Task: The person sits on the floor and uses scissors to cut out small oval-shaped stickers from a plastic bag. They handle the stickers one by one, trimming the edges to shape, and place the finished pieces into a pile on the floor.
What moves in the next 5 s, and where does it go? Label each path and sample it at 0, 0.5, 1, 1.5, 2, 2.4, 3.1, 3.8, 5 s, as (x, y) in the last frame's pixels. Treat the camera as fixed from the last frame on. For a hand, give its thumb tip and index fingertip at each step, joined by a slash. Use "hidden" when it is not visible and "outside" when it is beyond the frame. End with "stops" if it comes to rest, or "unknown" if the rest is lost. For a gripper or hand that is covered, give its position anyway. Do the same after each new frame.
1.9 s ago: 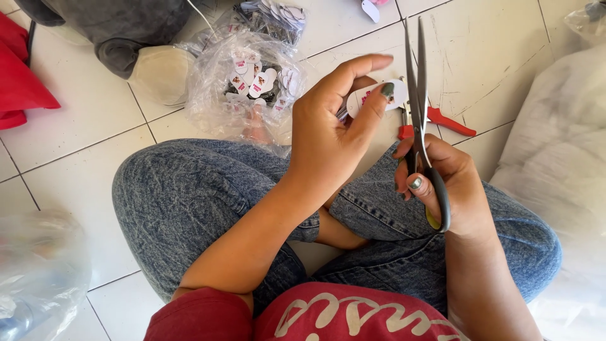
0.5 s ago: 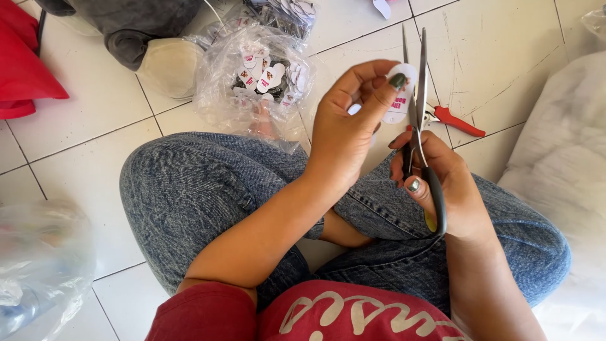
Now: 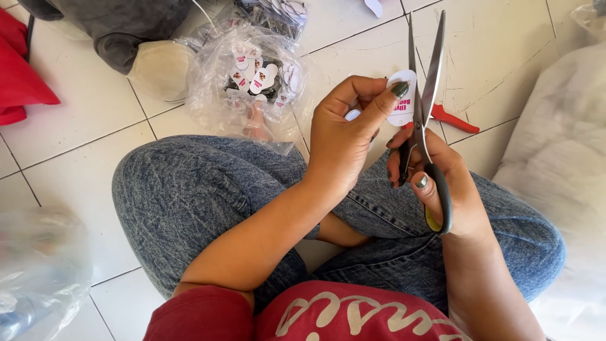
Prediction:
black-handled scissors: (419, 137) (415, 141) (412, 139) (416, 134) (435, 137) (451, 141) (461, 126) (485, 126) (427, 143)
white oval printed sticker: (401, 98) (404, 99) (402, 99) (392, 92) (317, 72) (255, 52) (286, 80) stops
white oval printed sticker: hidden hidden hidden hidden hidden hidden (405, 140) (434, 132) (406, 116)
white oval printed sticker: (352, 115) (353, 117) (353, 117) (345, 113) hidden hidden hidden (420, 138) (364, 108)
left hand: (395, 96)/(389, 93) (395, 98)/(389, 99) (394, 97)/(386, 100) (384, 88)/(377, 97) (331, 83)/(327, 77) (263, 53)/(269, 33) (408, 123)/(420, 65) (405, 114)/(462, 99) (404, 107)/(408, 87)
right hand: (417, 179)/(389, 147) (410, 184)/(386, 154) (405, 179)/(387, 157) (406, 171)/(390, 149) (421, 164)/(412, 148) (430, 168)/(425, 150) (412, 155)/(432, 131) (434, 147)/(453, 133) (421, 182)/(403, 140)

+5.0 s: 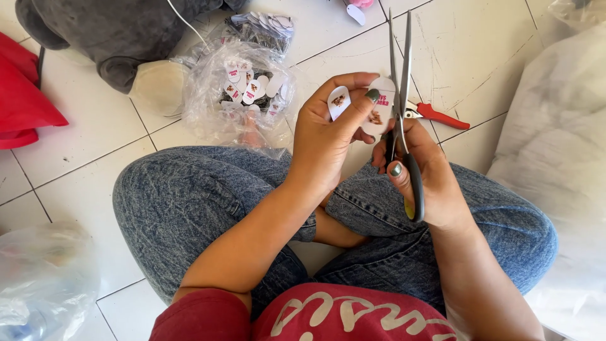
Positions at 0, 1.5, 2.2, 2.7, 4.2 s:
white oval printed sticker: (338, 102) (324, 107) (323, 105) (322, 106) (326, 104)
left hand: (374, 99)/(376, 80) (370, 93)/(366, 91) (367, 94)/(363, 89) (365, 93)/(360, 89) (374, 98)/(371, 93)
right hand: (393, 167)/(380, 131) (386, 175)/(373, 152) (386, 175)/(371, 153) (382, 177)/(372, 157) (389, 176)/(371, 148)

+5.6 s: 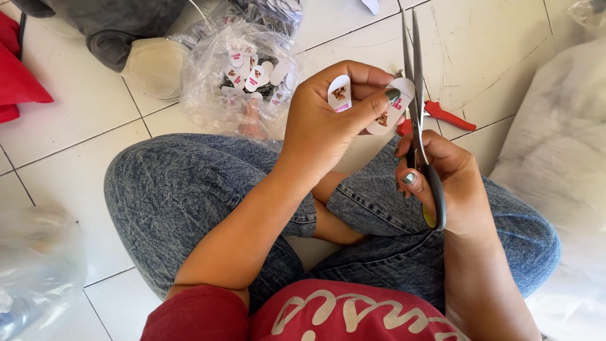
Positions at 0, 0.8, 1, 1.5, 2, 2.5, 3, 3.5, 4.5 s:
black-handled scissors: (418, 137) (413, 142) (412, 143) (410, 144) (407, 144) (408, 145) (425, 130) (418, 136) (413, 142)
white oval printed sticker: (390, 106) (385, 111) (384, 112) (383, 112) (377, 114) (378, 111) (374, 85) (377, 94) (382, 101)
left hand: (384, 99)/(389, 85) (388, 101)/(392, 89) (385, 100)/(391, 91) (382, 102)/(389, 93) (375, 104)/(385, 97) (379, 98)/(382, 95) (365, 86)/(376, 69) (381, 95)/(394, 75) (392, 103)/(393, 91)
right hand: (403, 175)/(398, 156) (410, 187)/(390, 159) (411, 190)/(389, 158) (403, 188)/(390, 158) (397, 188)/(391, 165) (403, 188)/(388, 163) (410, 167)/(403, 151) (404, 181)/(398, 152) (410, 189)/(391, 154)

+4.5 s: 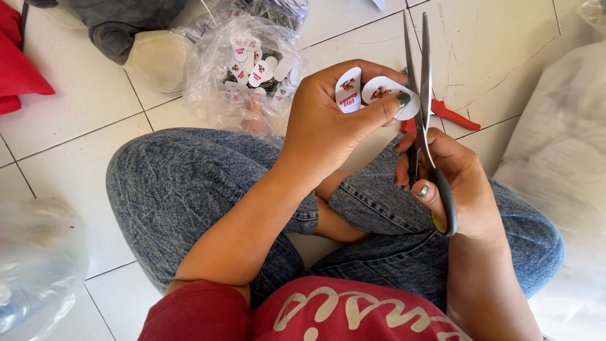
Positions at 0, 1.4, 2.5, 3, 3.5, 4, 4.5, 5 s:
black-handled scissors: (421, 140) (418, 144) (424, 137) (421, 139) (421, 137) (427, 131) (430, 129) (429, 135)
white oval printed sticker: (391, 98) (385, 101) (391, 79) (403, 89) (403, 93) (401, 89) (394, 86) (398, 93)
left hand: (401, 99)/(403, 87) (391, 104)/(398, 91) (378, 80)/(389, 61) (395, 96)/(396, 62) (400, 97)/(396, 69) (387, 92)/(390, 69) (394, 100)/(402, 66) (399, 102)/(410, 75)
right hand: (418, 187)/(398, 152) (412, 190)/(397, 162) (416, 183)/(403, 158) (418, 188)/(397, 154) (410, 183)/(399, 159) (416, 174)/(406, 148) (413, 173)/(408, 144) (419, 185)/(405, 148)

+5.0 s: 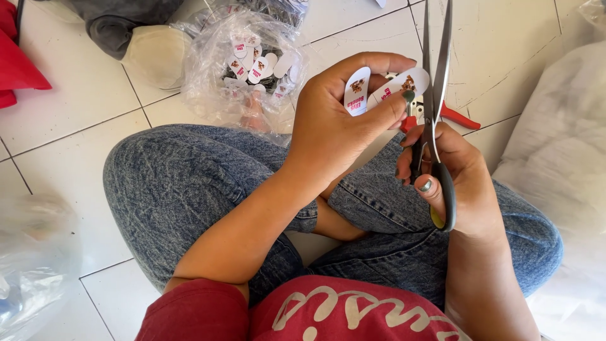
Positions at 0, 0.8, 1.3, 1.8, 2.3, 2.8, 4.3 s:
black-handled scissors: (430, 133) (431, 131) (425, 135) (421, 139) (422, 136) (419, 138) (449, 120)
white oval printed sticker: (400, 89) (393, 93) (395, 95) (391, 99) (391, 85) (392, 88) (396, 85)
white oval printed sticker: (356, 91) (356, 91) (352, 90) (349, 90) (347, 84) (346, 87) (358, 111)
left hand: (400, 98)/(412, 71) (400, 92)/(410, 74) (403, 94)/(410, 84) (396, 97)/(407, 87) (392, 89)/(390, 87) (394, 89)/(379, 100) (373, 84)/(385, 74)
right hand: (420, 182)/(406, 145) (418, 170)/(408, 146) (421, 185)/(401, 150) (411, 186)/(400, 157) (413, 188)/(401, 155) (416, 189)/(397, 156) (432, 137)/(421, 134)

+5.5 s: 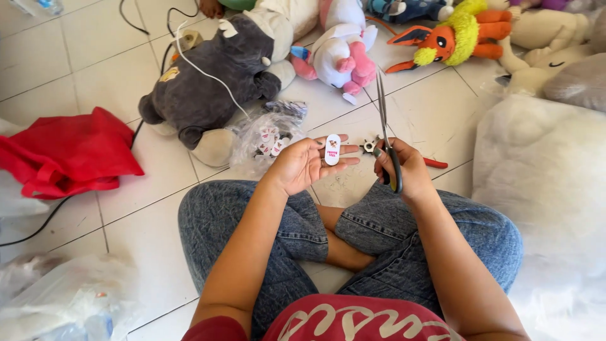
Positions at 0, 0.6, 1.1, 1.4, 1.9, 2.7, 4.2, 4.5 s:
black-handled scissors: (387, 142) (375, 147) (372, 148) (370, 151) (363, 153) (362, 144) stops
white oval printed sticker: (332, 150) (332, 130) (327, 130) (324, 124) (329, 126) (349, 135) stops
left hand: (323, 147)/(349, 138) (324, 129)/(348, 113) (330, 125)/(341, 114) (324, 118)/(327, 109) (331, 122)/(330, 115) (347, 131)/(345, 119) (348, 135)/(346, 124) (347, 134)/(346, 124)
right hand: (374, 150)/(376, 151) (365, 161)/(366, 156) (362, 167)/(363, 159) (362, 168)/(361, 160) (354, 173)/(355, 159) (364, 164)/(352, 158) (362, 165)/(352, 163) (361, 168)/(355, 167)

